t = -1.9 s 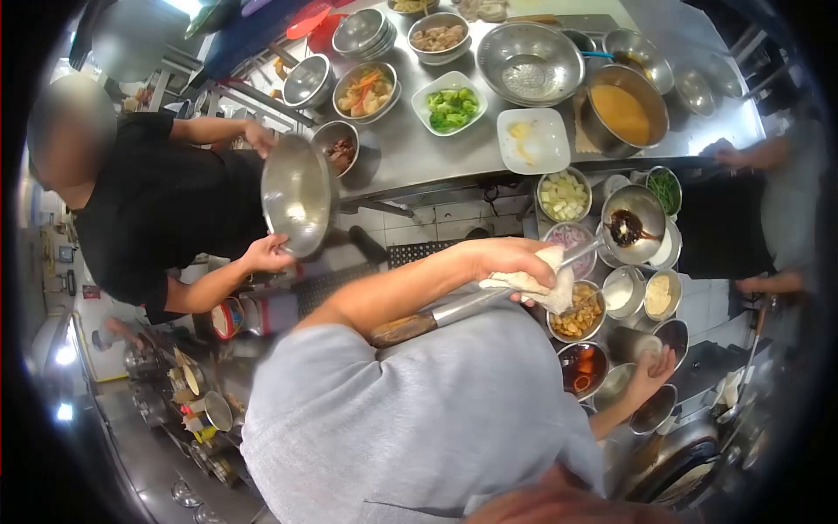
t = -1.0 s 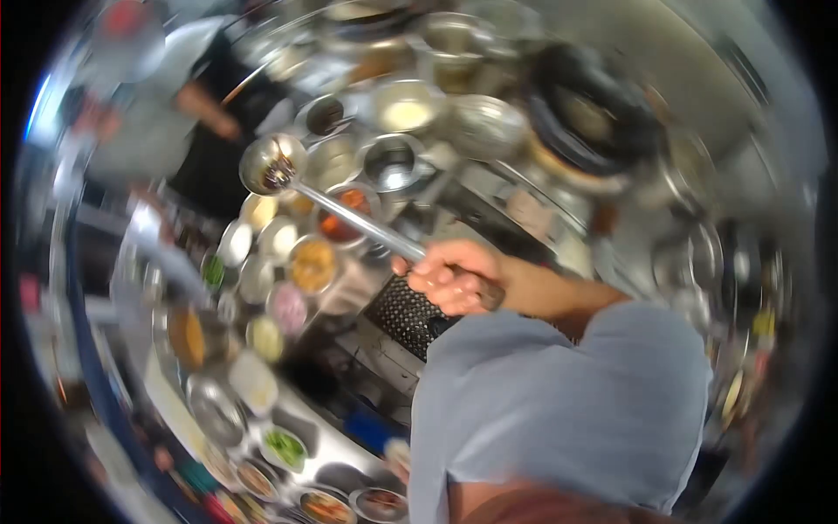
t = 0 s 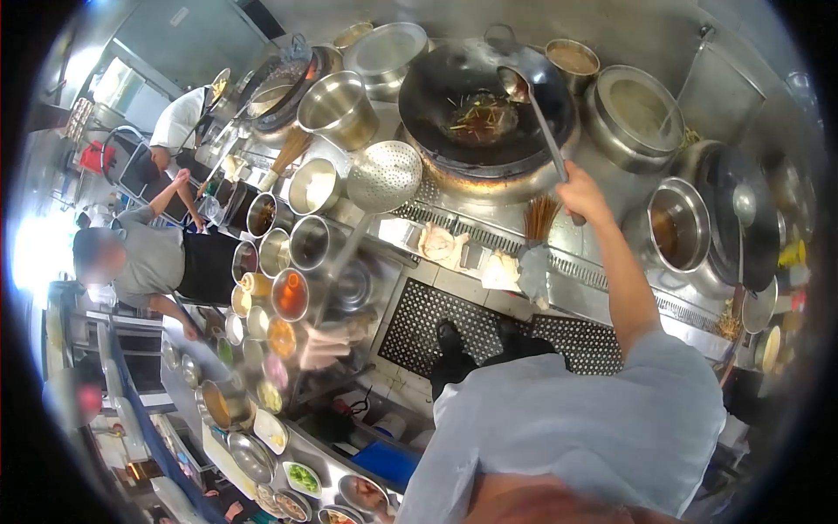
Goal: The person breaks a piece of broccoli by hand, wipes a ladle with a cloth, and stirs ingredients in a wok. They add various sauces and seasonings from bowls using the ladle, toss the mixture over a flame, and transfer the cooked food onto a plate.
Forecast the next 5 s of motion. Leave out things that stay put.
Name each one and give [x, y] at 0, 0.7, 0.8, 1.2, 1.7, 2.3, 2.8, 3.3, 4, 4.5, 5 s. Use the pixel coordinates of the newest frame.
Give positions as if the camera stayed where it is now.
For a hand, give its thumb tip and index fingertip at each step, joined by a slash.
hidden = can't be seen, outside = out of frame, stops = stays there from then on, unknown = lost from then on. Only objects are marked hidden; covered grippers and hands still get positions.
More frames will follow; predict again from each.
long steel ladle with wooden handle: [543, 131] [492, 143] [489, 145] [522, 163] [501, 156] [487, 157] stops
white folded cloth: hidden [316, 238] [325, 202] [421, 73] [418, 87] [362, 451] [358, 477] [384, 499] outside [320, 491] [337, 478]
small steel bowl: [364, 495] [337, 192] [354, 155] [440, 76] [436, 79] [339, 431] [384, 513] [382, 514] outside outside outside
browned meat pieces: [368, 496] [341, 192] [358, 160] [467, 107] [484, 120] stops
left hand: [357, 455]/[354, 444] [309, 214]/[309, 205] [319, 175]/[313, 169] [426, 89]/[427, 78] [426, 103]/[424, 90] [341, 452]/[341, 449] [350, 488]/[350, 480] [374, 508]/[376, 500] outside [308, 501]/[311, 491] [324, 482]/[327, 471]
right hand: [562, 188]/[561, 166] [493, 193]/[494, 183] [479, 210]/[490, 188] [503, 253]/[528, 224] [502, 244]/[518, 212] [391, 306]/[378, 292] [266, 399]/[262, 395] [274, 398]/[268, 402] [272, 402]/[270, 403] [270, 409]/[270, 404] [228, 351]/[233, 356]

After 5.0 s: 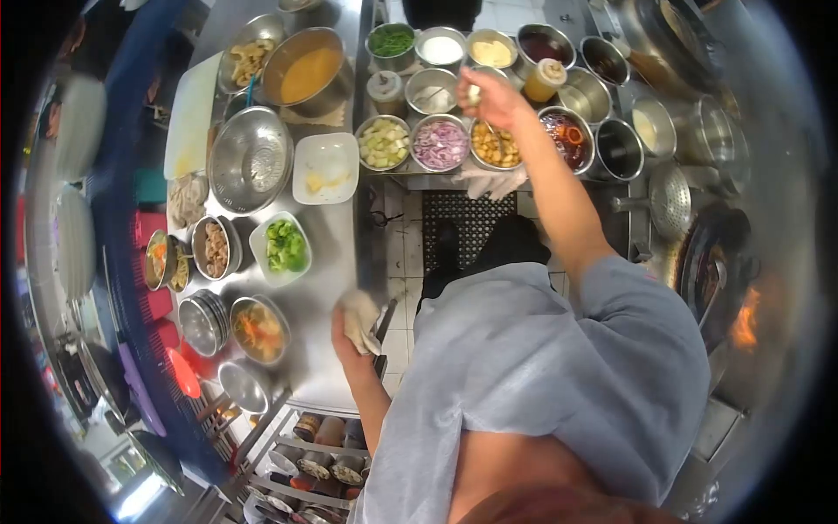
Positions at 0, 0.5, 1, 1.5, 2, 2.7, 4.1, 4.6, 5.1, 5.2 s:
long steel ladle with wooden handle: [707, 312] [707, 312] [707, 312] [707, 312] [707, 312] [707, 312] [722, 319] [719, 346] [712, 325] [713, 318]
white folded cloth: [360, 321] [371, 295] [376, 302] [375, 300] [423, 281] [585, 294] [678, 295] [701, 282] [704, 291] [714, 300]
left hand: [338, 310]/[350, 295] [348, 280]/[352, 267] [354, 289]/[360, 277] [352, 286]/[359, 276] [403, 277]/[424, 266] [589, 280]/[583, 289] [692, 272]/[684, 287] [705, 289]/[706, 283] [711, 297]/[711, 293] [710, 306]/[714, 301]
right hand: [465, 74]/[457, 83] [488, 160]/[482, 146] [495, 171]/[495, 155] [485, 143]/[479, 139] [534, 143]/[530, 137] [723, 369]/[722, 369] [696, 342]/[707, 337] [699, 363]/[706, 357] [714, 341]/[710, 326] [707, 339]/[704, 323]

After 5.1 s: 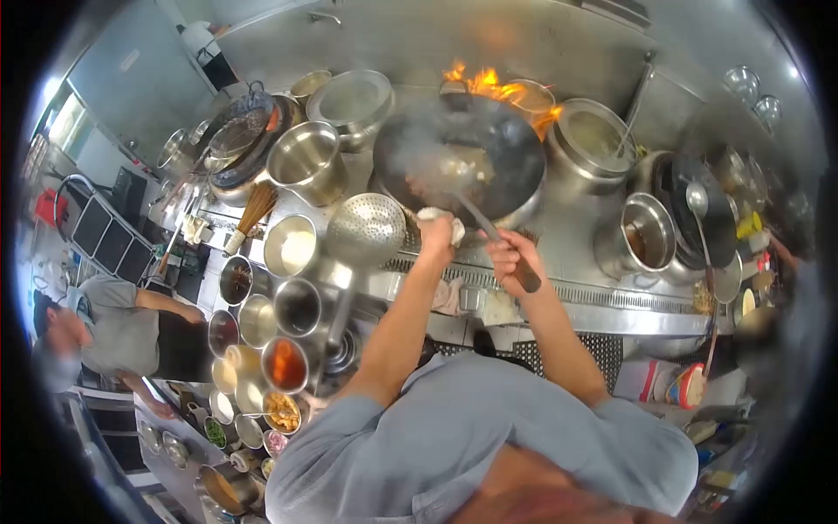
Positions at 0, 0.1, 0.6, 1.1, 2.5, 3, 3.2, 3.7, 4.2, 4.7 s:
long steel ladle with wooden handle: [481, 220] [475, 212] [515, 173] [510, 168] [538, 195] [618, 155] [601, 133] [343, 250] [328, 256] [332, 255]
white folded cloth: [441, 223] [443, 222] [432, 218] [437, 212] [441, 219] [402, 358] [412, 402] [288, 313] [263, 273] [266, 272]
left hand: [451, 210]/[447, 208] [449, 230]/[444, 221] [444, 227]/[439, 219] [446, 207]/[444, 204] [450, 216]/[436, 209] [411, 352]/[404, 341] [425, 403]/[420, 394] [301, 319]/[282, 297] [271, 277]/[271, 266] [271, 282]/[271, 266]
right hand: [500, 220]/[479, 226] [498, 229]/[476, 232] [524, 224]/[525, 197] [515, 208]/[519, 185] [565, 248]/[563, 214] [630, 173]/[631, 178] [597, 173]/[599, 161] [376, 303]/[372, 295] [357, 288]/[355, 281] [361, 286]/[359, 281]

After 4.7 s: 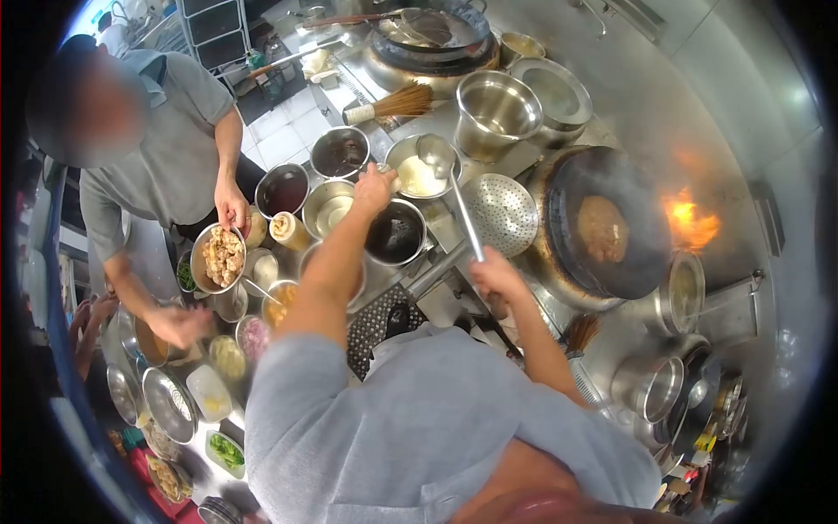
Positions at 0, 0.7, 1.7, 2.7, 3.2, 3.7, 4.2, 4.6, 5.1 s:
long steel ladle with wooden handle: [465, 216] [464, 220] [470, 219] [488, 217] [648, 282] [632, 279] [632, 287] [630, 317] [639, 330]
white folded cloth: [386, 176] [389, 173] [384, 173] [376, 298] [505, 352] [580, 270] [581, 290] [589, 285] [593, 289]
large black wok: [606, 221] [606, 221] [606, 221] [606, 221] [606, 221] [608, 227] [611, 236] [609, 237] [617, 240]
left hand: [384, 189]/[396, 175] [392, 190]/[398, 173] [389, 190]/[397, 178] [352, 281]/[381, 272] [498, 335]/[509, 332] [591, 256]/[589, 261] [592, 285]/[590, 276] [598, 287]/[596, 279] [596, 299]/[598, 293]
right hand: [475, 268]/[474, 261] [475, 270]/[477, 264] [482, 273]/[483, 267] [503, 277]/[499, 271] [637, 332]/[631, 324] [623, 320]/[623, 322] [623, 335]/[624, 318] [630, 374]/[631, 349] [633, 382]/[642, 354]

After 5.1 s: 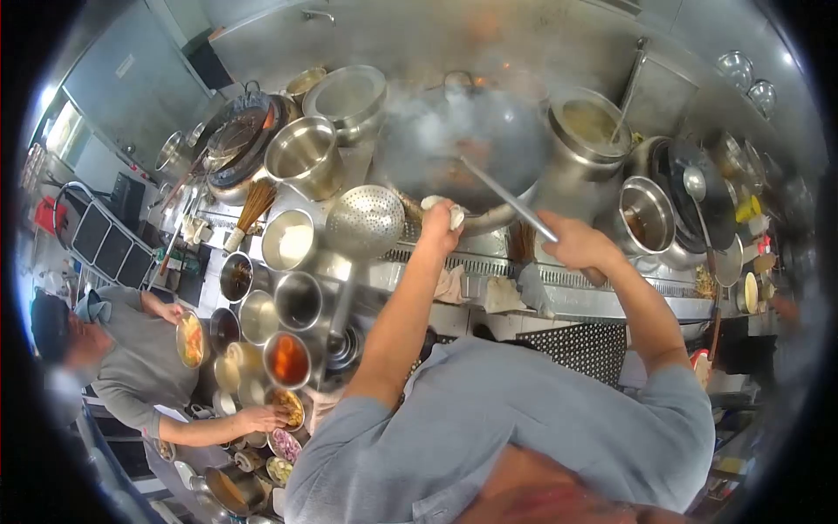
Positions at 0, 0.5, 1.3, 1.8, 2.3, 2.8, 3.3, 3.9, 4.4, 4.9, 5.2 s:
long steel ladle with wooden handle: [511, 203] [517, 186] [530, 152] [502, 176] [536, 192] [508, 184] [512, 189] [536, 176] [472, 183] [541, 186] [491, 183]
white folded cloth: [445, 211] [450, 254] [441, 200] [442, 201] [453, 225] [451, 215] [447, 203] [440, 241] [447, 211] [416, 238] [440, 231]
large black wok: [463, 149] [464, 167] [457, 142] [456, 140] [463, 158] [459, 163] [460, 149] [464, 148] [472, 151] [458, 144] [473, 166]
browned meat pieces: [452, 163] [455, 159] [454, 148] [459, 153] [466, 159] hidden hidden [452, 133] [438, 155] [483, 151] [440, 153]
left hand: [456, 215]/[454, 209] [459, 245]/[459, 235] [448, 196]/[446, 190] [449, 198]/[447, 195] [466, 199]/[465, 194] [457, 220]/[457, 214] [456, 207]/[456, 200] [454, 241]/[426, 225] [460, 234]/[462, 227] [430, 240]/[404, 217] [449, 230]/[445, 220]
right hand: [552, 250]/[543, 217] [547, 233]/[542, 200] [543, 192]/[538, 171] [553, 216]/[533, 184] [571, 235]/[558, 205] [539, 215]/[531, 196] [546, 225]/[536, 200] [542, 202]/[546, 205] [485, 193]/[481, 196] [555, 204]/[565, 212] [509, 195]/[505, 202]

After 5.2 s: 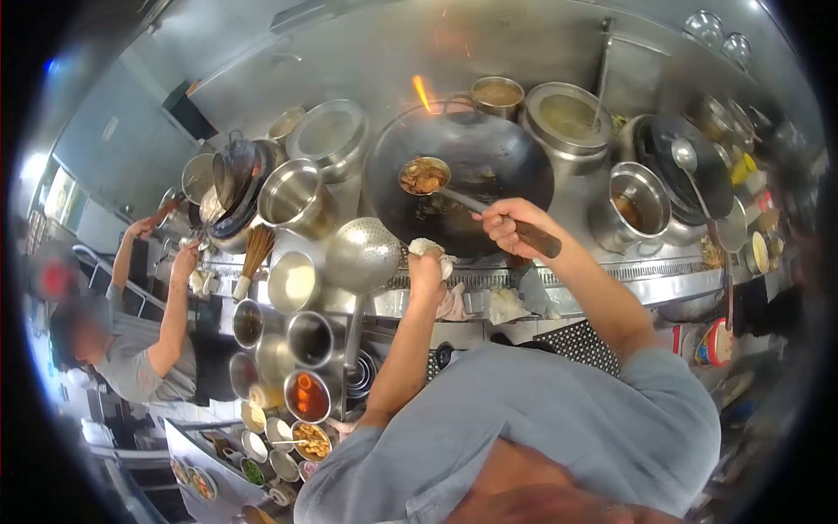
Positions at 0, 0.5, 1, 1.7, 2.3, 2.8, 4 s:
long steel ladle with wooden handle: [469, 203] [479, 195] [498, 170] [489, 187] [431, 369] [423, 515] outside
white folded cloth: [432, 255] [427, 241] [519, 336] [499, 418] [530, 475] outside outside
large black wok: [458, 183] [445, 164] [445, 164] [445, 164] [445, 164] [445, 164] hidden
browned meat pieces: [423, 177] [432, 157] [448, 141] [427, 168] [355, 392] outside outside
left hand: [440, 252]/[435, 243] [422, 241]/[434, 237] [523, 342]/[520, 333] [513, 416]/[502, 416] [538, 467]/[525, 464] outside/[470, 523] outside
right hand: [489, 212]/[486, 219] [511, 231]/[499, 219] [536, 194]/[517, 187] [532, 203]/[509, 200] [510, 348]/[482, 356] [466, 506]/[446, 502] outside

